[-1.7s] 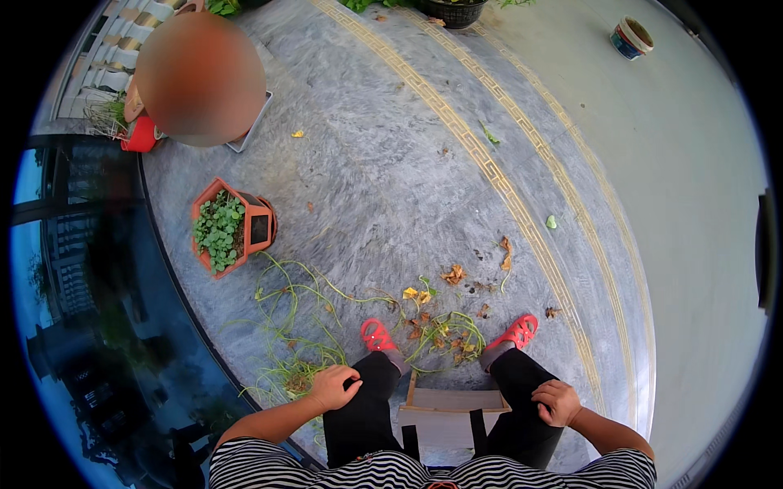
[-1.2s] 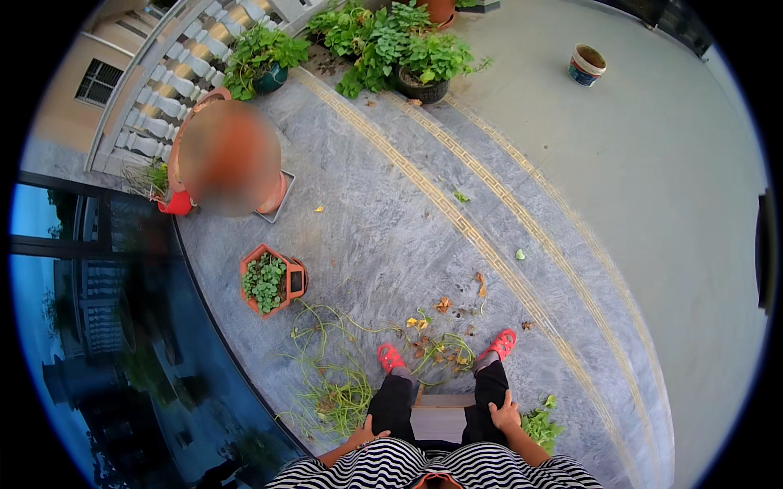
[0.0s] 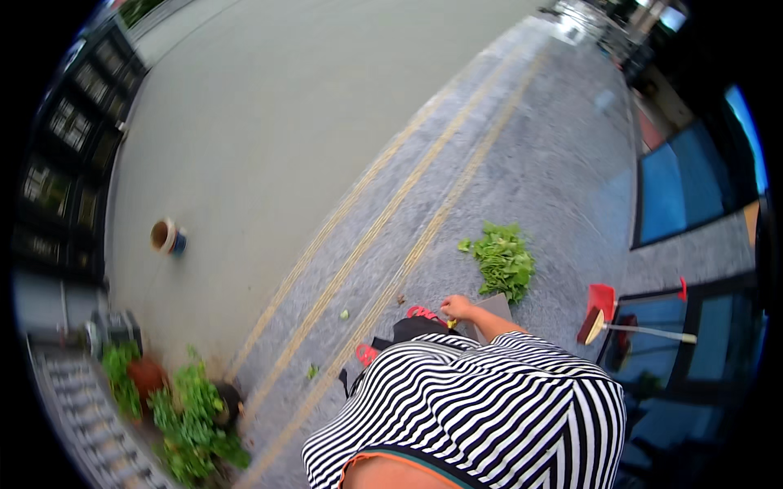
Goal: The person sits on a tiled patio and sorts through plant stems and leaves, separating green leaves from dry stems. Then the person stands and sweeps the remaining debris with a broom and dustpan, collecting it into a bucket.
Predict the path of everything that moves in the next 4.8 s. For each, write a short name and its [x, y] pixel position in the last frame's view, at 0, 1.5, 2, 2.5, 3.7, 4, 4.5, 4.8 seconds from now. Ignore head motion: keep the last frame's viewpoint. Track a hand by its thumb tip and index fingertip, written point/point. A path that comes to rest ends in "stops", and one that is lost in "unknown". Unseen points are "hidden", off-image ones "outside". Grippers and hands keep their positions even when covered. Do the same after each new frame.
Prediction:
left hand: [335, 395]/[333, 397] [404, 186]/[401, 186] [501, 131]/[498, 134] [542, 128]/[539, 130] [626, 182]/[623, 183] [643, 212]/[641, 213] [661, 229]/[659, 231] [678, 251]/[676, 252]
right hand: [443, 311]/[443, 309] [518, 275]/[516, 278] [539, 245]/[536, 249] [597, 217]/[595, 219] [610, 256]/[608, 254] [655, 307]/[652, 311] [686, 347]/[677, 352] [683, 343]/[678, 341]

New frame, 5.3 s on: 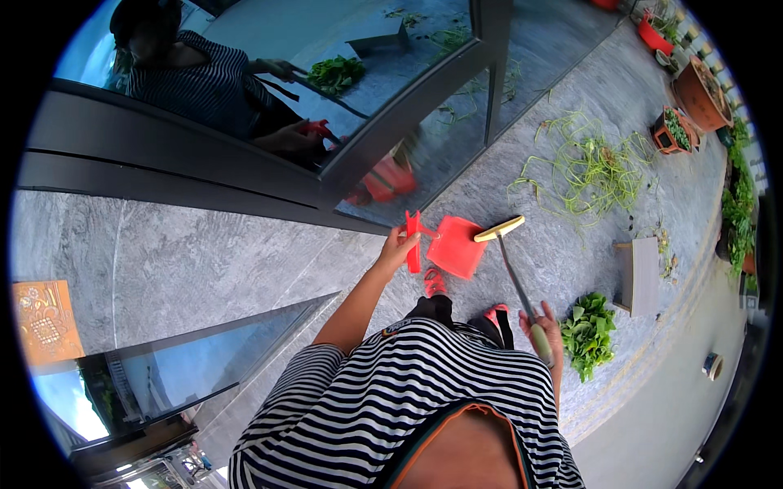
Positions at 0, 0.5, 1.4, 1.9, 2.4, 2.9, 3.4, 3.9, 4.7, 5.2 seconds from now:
broom with yellow head and grey handle: [513, 275] [521, 298] [494, 445] [452, 471] [518, 485] [598, 454] [655, 393] [643, 350] [655, 252] [676, 261]
red long-handled dustpan: [450, 244] [457, 243] [468, 267] [582, 369] [616, 413] [675, 345] [705, 270] [673, 213] [625, 242] [629, 243]
dry leaves and stem scraps: [667, 251] [667, 251] [667, 251] [667, 251] [667, 251] [667, 251] [667, 251] [667, 251] [689, 214] [710, 216]
left hand: [415, 233]/[411, 228] [463, 249]/[447, 239] [530, 347]/[536, 331] [634, 464]/[642, 449] [672, 455]/[679, 444] [713, 414]/[720, 402] unknown
right hand: [537, 317]/[543, 303] [537, 366]/[535, 374] outside/[498, 488] outside outside [615, 484]/[612, 488] [672, 446]/[670, 448] [668, 421]/[666, 421] [705, 292]/[703, 293] [723, 304]/[721, 301]

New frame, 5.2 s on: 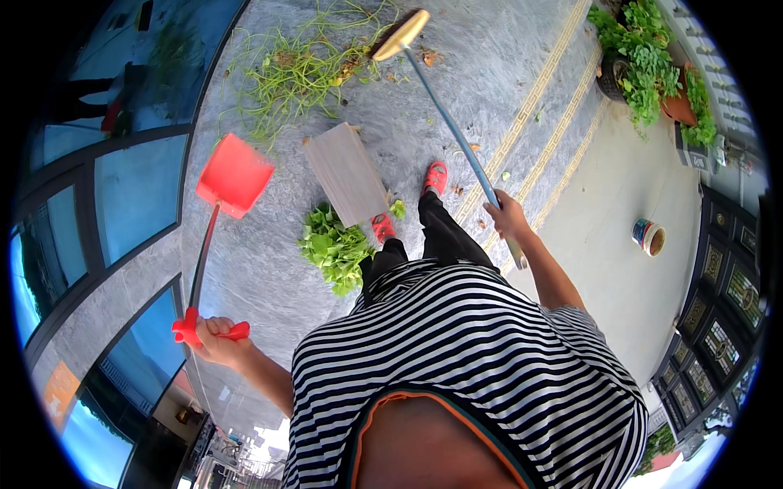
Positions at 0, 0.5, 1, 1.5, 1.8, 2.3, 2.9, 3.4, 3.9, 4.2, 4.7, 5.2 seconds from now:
broom with yellow head and grey handle: [447, 119] [437, 111] [485, 193] [420, 137] [392, 85] [474, 108] [470, 49] [486, 51] [506, 216] [476, 206] [463, 247] [446, 279]
red long-handled dustpan: [232, 183] [264, 119] [278, 129] [271, 132] [260, 128] [268, 113] [277, 89] [289, 101] [287, 90] [282, 125] [262, 194] [289, 235]
dry leaves and stem scraps: [355, 59] [369, 66] [361, 112] [359, 91] [341, 68] stops
left hand: [200, 318]/[186, 314] [199, 299]/[179, 287] [210, 292]/[190, 275] [208, 296]/[189, 282] [202, 291]/[183, 279] [205, 286]/[183, 276] [203, 295]/[182, 283] [205, 277]/[187, 267] [194, 251]/[177, 239] [189, 287]/[171, 269] [196, 326]/[180, 310] [221, 335]/[203, 322]
right hand: [486, 203]/[490, 195] [459, 156]/[463, 167] [507, 270]/[505, 275] [447, 198]/[451, 200] [453, 167]/[458, 158] [490, 173]/[494, 170] [478, 97]/[482, 105] [509, 105]/[508, 108] [527, 306]/[532, 297] [495, 297]/[503, 287] [484, 320]/[491, 313] [486, 351]/[491, 340]

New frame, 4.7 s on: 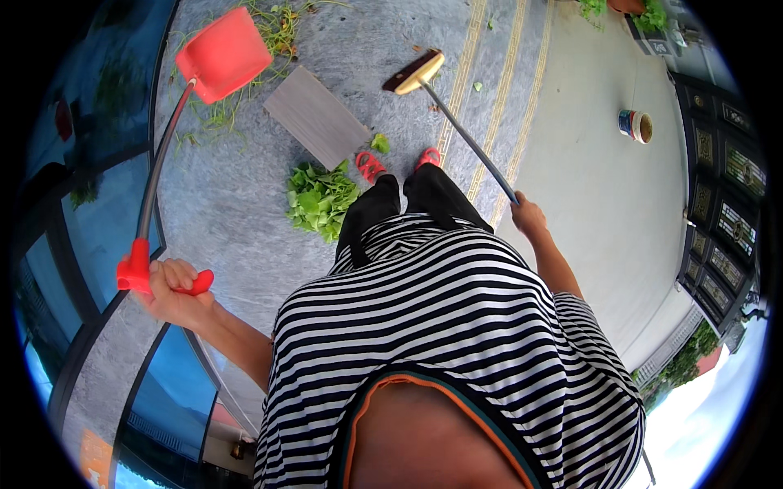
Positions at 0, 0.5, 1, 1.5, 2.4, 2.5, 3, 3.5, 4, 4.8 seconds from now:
broom with yellow head and grey handle: [462, 132] [456, 170] [478, 169] [480, 171] [495, 145] [502, 151] [520, 147] [538, 101] [578, 143] [605, 83]
red long-handled dustpan: [219, 61] [255, 97] [331, 53] [390, 52] [420, 30] [411, 29] [398, 47] [434, 44] [541, 42] hidden
left hand: [154, 262]/[134, 249] [181, 253]/[157, 244] [217, 260]/[187, 246] [260, 275]/[216, 257] [235, 220]/[192, 187] [242, 216]/[200, 188] [239, 199]/[202, 171] [226, 213]/[191, 184] [308, 201]/[241, 139] unknown
right hand: [515, 203]/[518, 196] [529, 240]/[530, 227] [543, 244]/[543, 229] [535, 235]/[534, 224] [530, 218]/[532, 210] [536, 231]/[538, 224] [543, 241]/[546, 234] [553, 175]/[551, 173] [571, 237]/[573, 232] [594, 192]/[596, 188]

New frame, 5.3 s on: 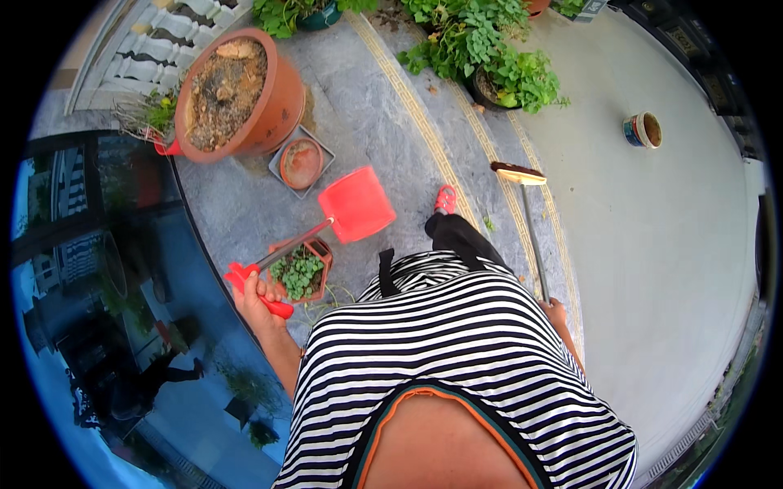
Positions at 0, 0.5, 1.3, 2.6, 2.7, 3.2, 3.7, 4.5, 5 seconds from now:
broom with yellow head and grey handle: [531, 230] [449, 89] outside outside outside outside outside outside outside
red long-handled dustpan: [352, 208] [324, 44] outside outside outside outside outside outside outside
left hand: [252, 272]/[247, 268] [222, 113]/[216, 112] outside/[224, 4] outside outside outside outside outside/[237, 1] outside
right hand: [541, 299]/[545, 298] [493, 151]/[494, 153] [409, 17]/[416, 22] outside outside outside outside outside outside

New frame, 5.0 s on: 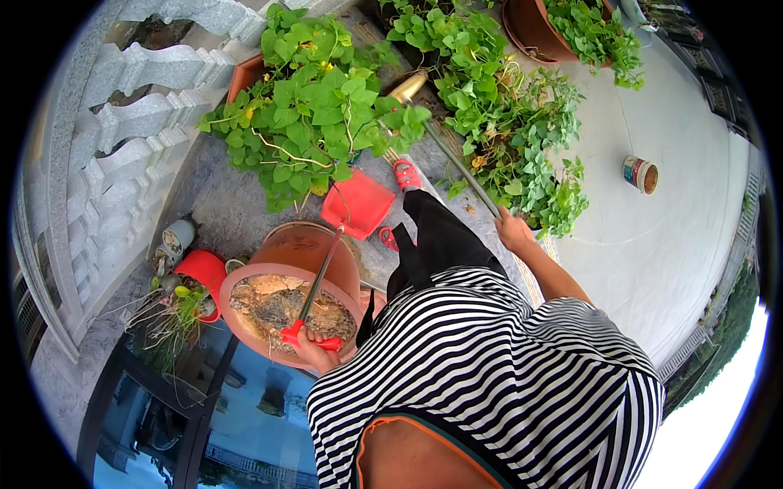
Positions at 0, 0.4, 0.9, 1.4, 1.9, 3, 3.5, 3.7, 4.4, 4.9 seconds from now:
broom with yellow head and grey handle: [448, 152] [380, 62] [420, 116] [475, 234] [454, 229] [512, 288] [484, 219] [467, 186] [441, 144] [436, 127]
red long-handled dustpan: [356, 207] [353, 198] [352, 207] [359, 266] [376, 288] [400, 270] [395, 255] [387, 241] [375, 209] [377, 206]
left hand: [302, 327]/[298, 322] [303, 329]/[296, 322] [287, 319]/[289, 320] [289, 319]/[291, 325] [315, 330]/[311, 331] [316, 327]/[317, 330] [312, 324]/[309, 323] [311, 326]/[304, 321] [300, 318]/[292, 312] [294, 314]/[294, 310]
right hand: [495, 218]/[500, 204] [410, 96]/[415, 92] [468, 170]/[470, 158] [505, 286]/[508, 278] [478, 273]/[480, 266] [545, 344]/[544, 331] [517, 272]/[519, 258] [499, 240]/[500, 228] [478, 198]/[480, 188] [466, 188]/[469, 180]

